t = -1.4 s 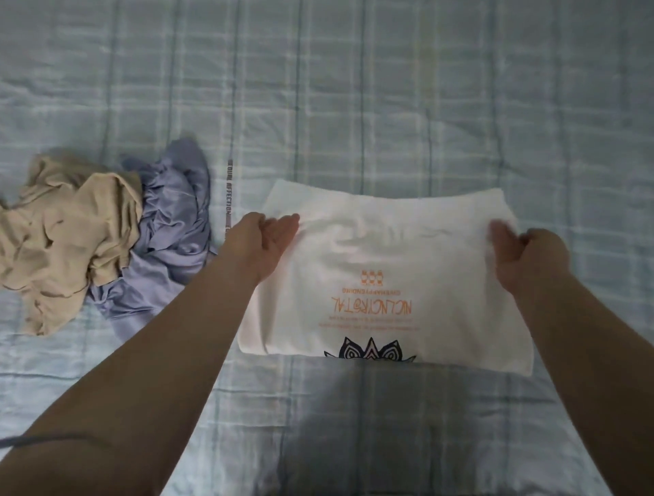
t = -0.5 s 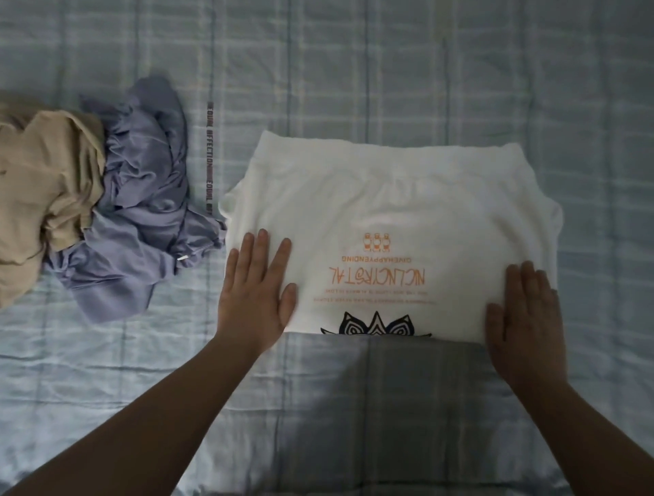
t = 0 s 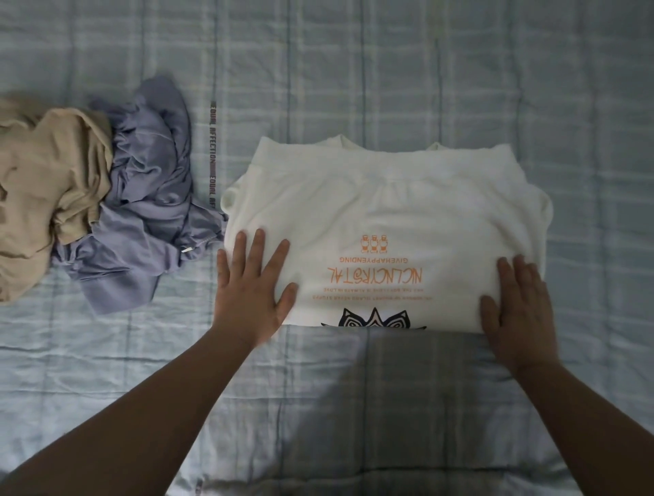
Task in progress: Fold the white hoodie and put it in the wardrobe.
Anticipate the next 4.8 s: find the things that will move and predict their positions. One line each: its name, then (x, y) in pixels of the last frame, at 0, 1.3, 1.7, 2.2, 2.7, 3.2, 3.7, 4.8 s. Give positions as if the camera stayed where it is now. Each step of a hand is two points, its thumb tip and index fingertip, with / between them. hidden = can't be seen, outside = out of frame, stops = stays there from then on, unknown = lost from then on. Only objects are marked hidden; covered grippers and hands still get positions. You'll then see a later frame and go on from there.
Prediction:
white hoodie with mandala print: (384, 239) (406, 242) (426, 243) (408, 237) (319, 238) (282, 235) (290, 229) (301, 236)
left hand: (291, 283)/(280, 243) (552, 203)/(527, 190) (554, 212)/(525, 186) (527, 181)/(514, 164) (270, 180)/(271, 164) (225, 184)/(241, 167) (212, 207)/(213, 170) (286, 194)/(284, 156)
right hand: (486, 296)/(505, 264) (528, 312)/(542, 305) (542, 306)/(544, 306) (516, 313)/(536, 304) (262, 312)/(281, 262) (209, 312)/(237, 260) (274, 261)/(267, 243) (326, 184)/(332, 147)

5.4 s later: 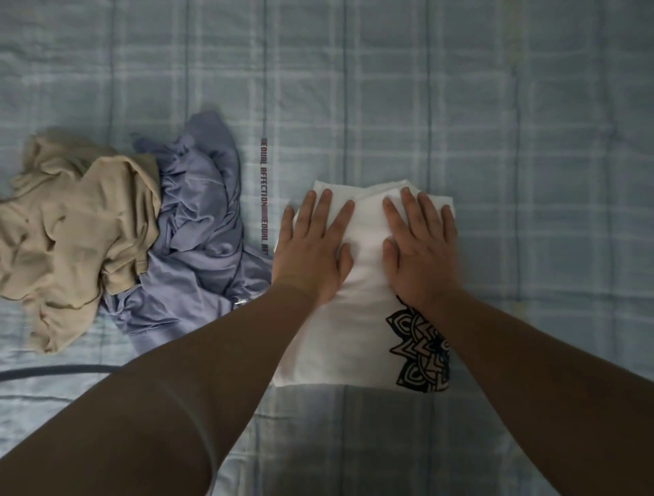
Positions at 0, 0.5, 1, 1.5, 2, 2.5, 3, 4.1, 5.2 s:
white hoodie with mandala print: (366, 289) (369, 303) (369, 290) (373, 355) (374, 374) (373, 302) (370, 307) (410, 413) hidden
left hand: (346, 244)/(344, 202) (357, 362)/(352, 306) (309, 370)/(336, 311) (320, 453)/(340, 384) (302, 432)/(329, 381) (316, 295)/(299, 281) (273, 299)/(279, 283) (200, 382)/(251, 349) unknown
right hand: (390, 241)/(393, 201) (407, 332)/(407, 282) (403, 397)/(398, 322) (432, 463)/(416, 388) (452, 449)/(432, 404) (444, 274)/(437, 280) (442, 288)/(451, 303) (620, 391)/(538, 354) unknown

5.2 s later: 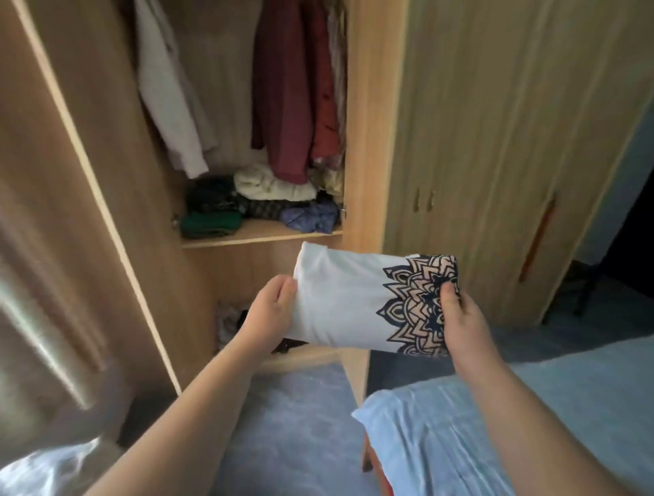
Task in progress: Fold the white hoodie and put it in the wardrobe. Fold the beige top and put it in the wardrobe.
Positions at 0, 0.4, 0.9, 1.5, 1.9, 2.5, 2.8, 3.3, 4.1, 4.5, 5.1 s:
white hoodie with mandala print: (370, 301) (296, 267) (287, 221) (263, 210) (267, 219) (267, 213) (266, 222) (268, 220) hidden hidden hidden
left hand: (290, 279)/(297, 297) (240, 236)/(252, 259) (250, 200)/(254, 220) (233, 198)/(237, 208) (241, 209)/(243, 220) (256, 206)/(252, 206) (266, 221)/(265, 218) (266, 216)/(264, 211) (394, 290)/(403, 278) (500, 378)/(518, 367) (622, 463)/(631, 469)
right hand: (446, 282)/(434, 289) (343, 242)/(332, 251) (317, 194)/(312, 209) (288, 192)/(287, 204) (287, 203)/(291, 217) (278, 204)/(279, 202) (274, 217)/(277, 211) (281, 214)/(282, 208) (415, 304)/(434, 294) (524, 402)/(560, 418) outside

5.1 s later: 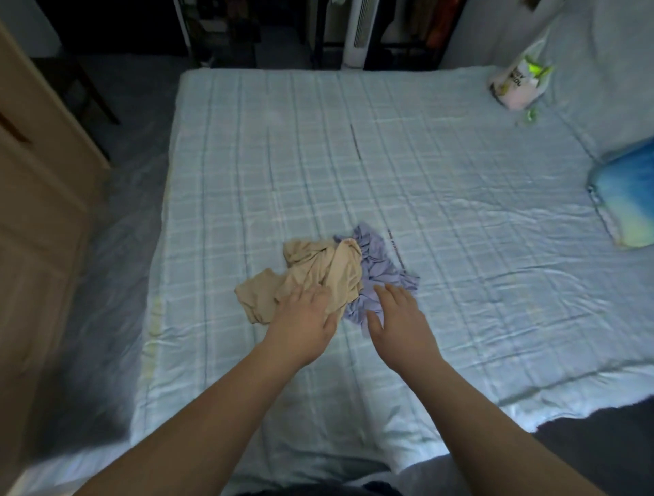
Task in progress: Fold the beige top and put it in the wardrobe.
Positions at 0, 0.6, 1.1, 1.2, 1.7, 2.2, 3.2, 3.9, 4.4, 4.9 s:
beige long-sleeved top: (312, 274) (312, 274) (318, 273) (324, 273) (374, 368) (496, 396) (516, 387) (583, 343) (648, 370) outside
left hand: (333, 312)/(325, 290) (340, 307)/(328, 286) (347, 301)/(348, 294) (350, 303)/(355, 298) (398, 355)/(414, 338) (503, 391)/(477, 395) (624, 319)/(587, 295) (527, 352)/(511, 342) (609, 304)/(600, 321) outside
right hand: (369, 311)/(377, 286) (370, 292)/(367, 286) (352, 302)/(350, 293) (357, 303)/(359, 297) (427, 333)/(426, 330) (591, 344)/(573, 332) outside outside outside outside

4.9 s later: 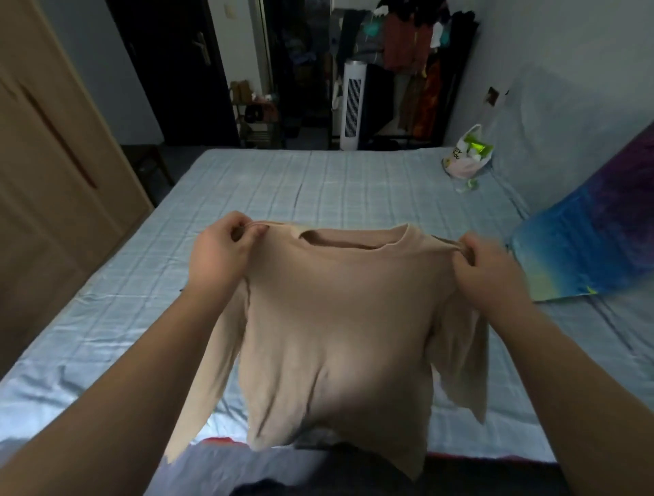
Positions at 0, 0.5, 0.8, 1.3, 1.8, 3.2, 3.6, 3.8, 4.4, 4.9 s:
beige long-sleeved top: (342, 337) (362, 307) (373, 298) (373, 302) (371, 292) (374, 313) (373, 316) stops
left hand: (260, 223)/(255, 236) (312, 225)/(303, 234) (334, 234)/(327, 243) (338, 251)/(332, 257) (340, 255)/(339, 246) (316, 381)/(310, 373) (315, 381)/(316, 382) (314, 381)/(315, 385) (313, 383)/(308, 382) (402, 360)/(405, 359)
right hand: (458, 253)/(470, 264) (449, 236)/(462, 248) (429, 237)/(436, 246) (405, 257)/(411, 262) (406, 256)/(409, 254) (432, 389)/(438, 388) (431, 387)/(436, 391) (433, 393)/(436, 396) (439, 396)/(444, 395) (466, 377)/(473, 373)

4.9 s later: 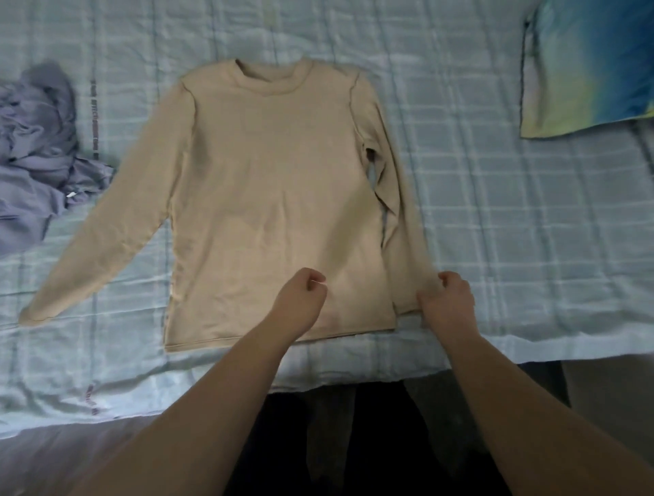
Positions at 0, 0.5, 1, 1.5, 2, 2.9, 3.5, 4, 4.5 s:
beige long-sleeved top: (278, 205) (311, 197) (358, 153) (384, 129) (417, 119) (292, 168) (266, 181) (225, 162) (181, 176)
left hand: (320, 287)/(325, 281) (456, 254)/(460, 251) (490, 173)/(501, 159) (505, 163)/(506, 151) (548, 160)/(541, 169) (269, 91)/(275, 91) (178, 150)/(173, 145) (93, 201)/(92, 193) (30, 312)/(27, 306)
right hand: (423, 292)/(434, 280) (495, 258)/(497, 260) (569, 198)/(553, 202) (582, 199)/(575, 201) (560, 176)/(551, 178) (330, 133)/(337, 117) (256, 156)/(260, 132) (151, 181)/(146, 158) (93, 256)/(76, 235)

